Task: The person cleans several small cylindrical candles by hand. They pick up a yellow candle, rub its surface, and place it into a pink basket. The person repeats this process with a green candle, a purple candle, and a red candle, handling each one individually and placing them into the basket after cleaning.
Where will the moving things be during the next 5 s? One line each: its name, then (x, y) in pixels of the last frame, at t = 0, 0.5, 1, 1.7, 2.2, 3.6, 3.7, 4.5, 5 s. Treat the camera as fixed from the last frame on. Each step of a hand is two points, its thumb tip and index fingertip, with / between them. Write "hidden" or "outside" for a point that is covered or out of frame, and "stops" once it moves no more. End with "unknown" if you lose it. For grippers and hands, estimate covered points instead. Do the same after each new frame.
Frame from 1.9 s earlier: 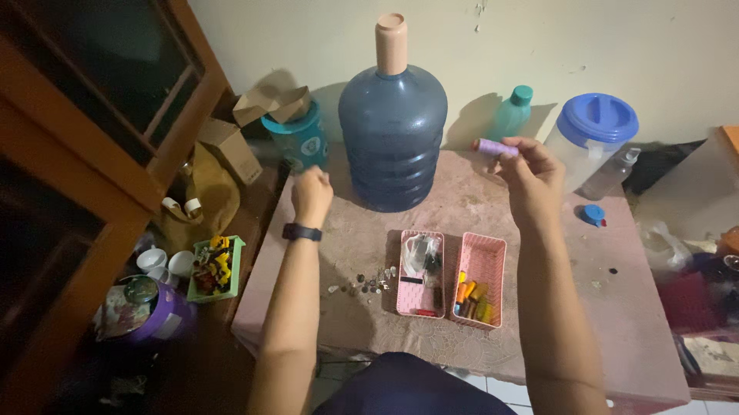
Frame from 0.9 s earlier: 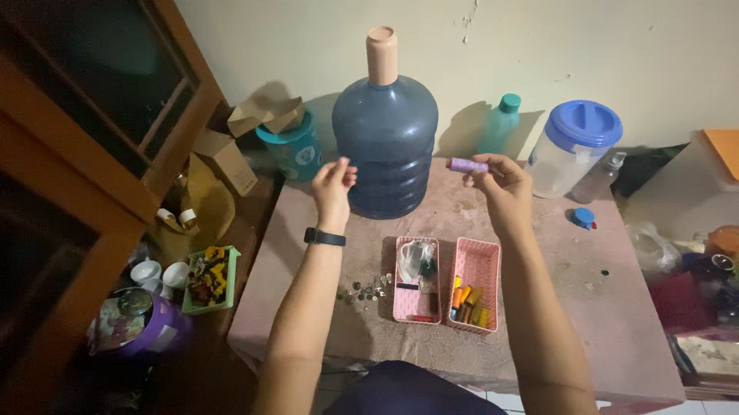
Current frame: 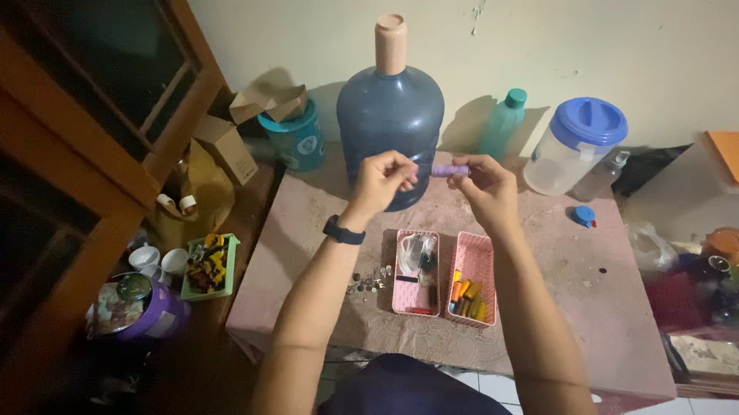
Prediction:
purple cylindrical thread spool: (449, 171) (460, 165) (468, 159) (447, 174) (435, 168) (432, 174) (441, 168) (441, 187) (441, 176)
left hand: (413, 166)/(414, 170) (358, 151)/(359, 157) (369, 159)/(350, 125) (431, 175)/(436, 166) (420, 171)/(422, 162) (426, 179)/(428, 173) (428, 167)/(428, 161) (430, 181)/(436, 181) (425, 168)/(435, 173)
right hand: (457, 176)/(456, 162) (472, 169)/(470, 159) (477, 167)/(480, 155) (468, 171)/(458, 156) (433, 187)/(426, 203) (441, 182)/(440, 183) (446, 188)/(441, 195) (453, 190)/(448, 192) (448, 186)/(448, 193)

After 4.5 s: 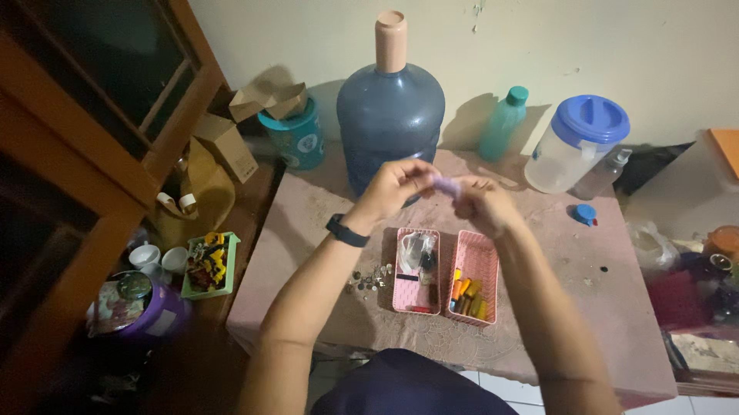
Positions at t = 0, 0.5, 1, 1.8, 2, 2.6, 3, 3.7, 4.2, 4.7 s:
purple cylindrical thread spool: (442, 184) (443, 174) (444, 168) (441, 188) (436, 167) (441, 163) (447, 188) (440, 180) (449, 183) (458, 189)
left hand: (431, 179)/(438, 178) (426, 165)/(436, 171) (427, 161)/(437, 165) (435, 176)/(434, 178) (432, 161)/(428, 157) (427, 159)/(431, 160) (437, 179)/(437, 174) (432, 173)/(430, 170) (442, 177)/(438, 170) (444, 180)/(450, 175)
right hand: (454, 187)/(450, 190) (450, 184)/(449, 191) (449, 185)/(445, 193) (465, 165)/(461, 174) (454, 179)/(447, 189) (442, 190)/(439, 199) (454, 169)/(453, 185) (466, 175)/(458, 184) (464, 171)/(460, 182) (467, 163)/(463, 172)

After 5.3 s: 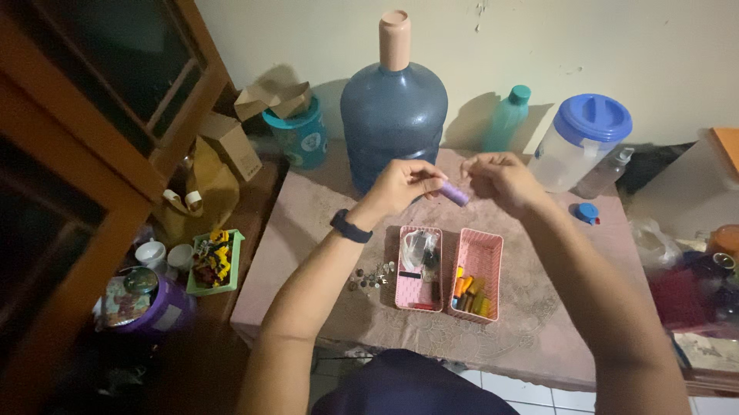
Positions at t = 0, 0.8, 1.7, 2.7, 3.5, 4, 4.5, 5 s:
purple cylindrical thread spool: (451, 193) (453, 166) (489, 194) (431, 148) (411, 161) (424, 176) (441, 183) (446, 182)
left hand: (440, 182)/(444, 179) (436, 161)/(441, 158) (476, 181)/(484, 180) (413, 138)/(421, 139) (404, 171)/(406, 160) (415, 171)/(416, 169) (429, 173)/(434, 173) (437, 176)/(438, 175)
right hand: (474, 166)/(468, 175) (454, 203)/(447, 207) (495, 176)/(493, 189) (454, 173)/(457, 152) (424, 154)/(424, 165) (442, 164)/(438, 171) (459, 168)/(454, 174) (470, 162)/(467, 165)

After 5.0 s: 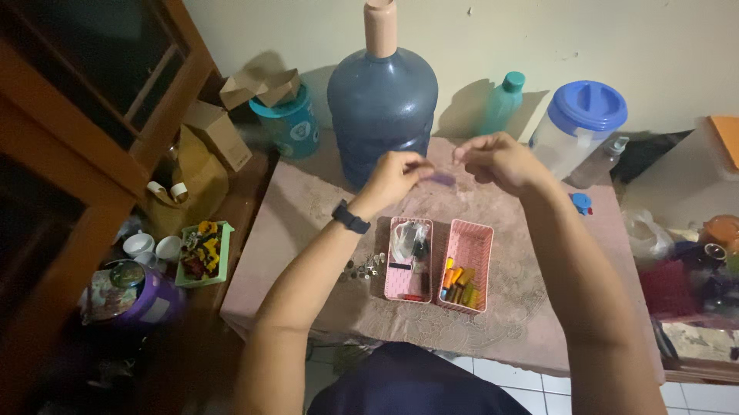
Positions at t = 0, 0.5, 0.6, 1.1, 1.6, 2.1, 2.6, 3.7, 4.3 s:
purple cylindrical thread spool: (439, 178) (444, 177) (443, 156) (441, 156) (438, 159) (440, 165) (447, 187) (434, 189) (452, 202)
left hand: (430, 172)/(431, 170) (431, 168)/(435, 166) (431, 149)/(432, 151) (427, 152)/(433, 147) (424, 152)/(429, 151) (429, 158)/(433, 158) (436, 179)/(440, 178) (424, 187)/(431, 185) (441, 204)/(443, 200)
right hand: (463, 158)/(460, 161) (464, 159)/(459, 167) (451, 185)/(446, 188) (440, 193)/(439, 202) (438, 201)/(435, 203) (429, 210)/(423, 215) (461, 170)/(458, 177) (447, 201)/(445, 202) (450, 209)/(445, 201)

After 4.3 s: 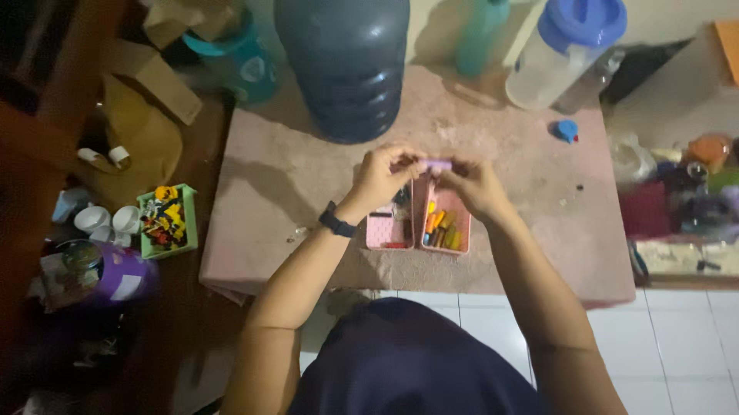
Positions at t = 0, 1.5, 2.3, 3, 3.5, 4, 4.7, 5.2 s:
purple cylindrical thread spool: (435, 165) (452, 239) stops
red cylindrical thread spool: (395, 244) hidden (425, 150) (463, 137) (425, 123) (360, 116) (389, 125) (407, 137)
left hand: (423, 165)/(425, 160) (339, 222)/(336, 214) (415, 162)/(413, 144) (455, 148)/(454, 137) (411, 132)/(412, 125) (346, 118)/(346, 113) (380, 123)/(375, 119) (387, 128)/(391, 135)
right hand: (434, 170)/(428, 160) (410, 251)/(416, 249) (440, 158)/(443, 141) (468, 147)/(465, 147) (500, 121)/(502, 127) (541, 136)/(546, 139) (415, 144)/(421, 107) (419, 138)/(416, 127)

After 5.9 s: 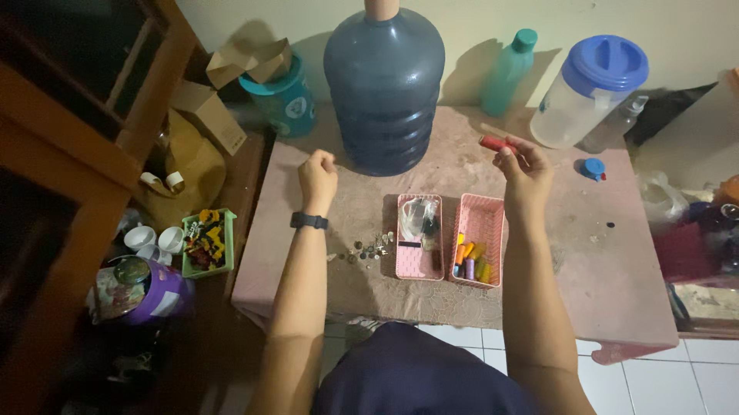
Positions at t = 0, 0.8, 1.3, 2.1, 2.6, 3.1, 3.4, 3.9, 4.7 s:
red cylindrical thread spool: (497, 144) (469, 158) (471, 152) (488, 150) (466, 151) (471, 159) (517, 143) (460, 149) (461, 138)
left hand: (329, 154)/(330, 152) (388, 157)/(395, 155) (370, 149)/(350, 116) (361, 156)/(363, 160) (403, 160)/(388, 125) (407, 153)/(410, 157) (344, 149)/(347, 151) (431, 162)/(426, 117) (440, 166)/(437, 168)
right hand: (503, 149)/(506, 139) (477, 160)/(477, 153) (478, 158)/(479, 149) (496, 155)/(496, 147) (475, 158)/(476, 148) (482, 165)/(482, 156) (526, 148)/(527, 142) (470, 160)/(472, 148) (472, 146)/(475, 141)

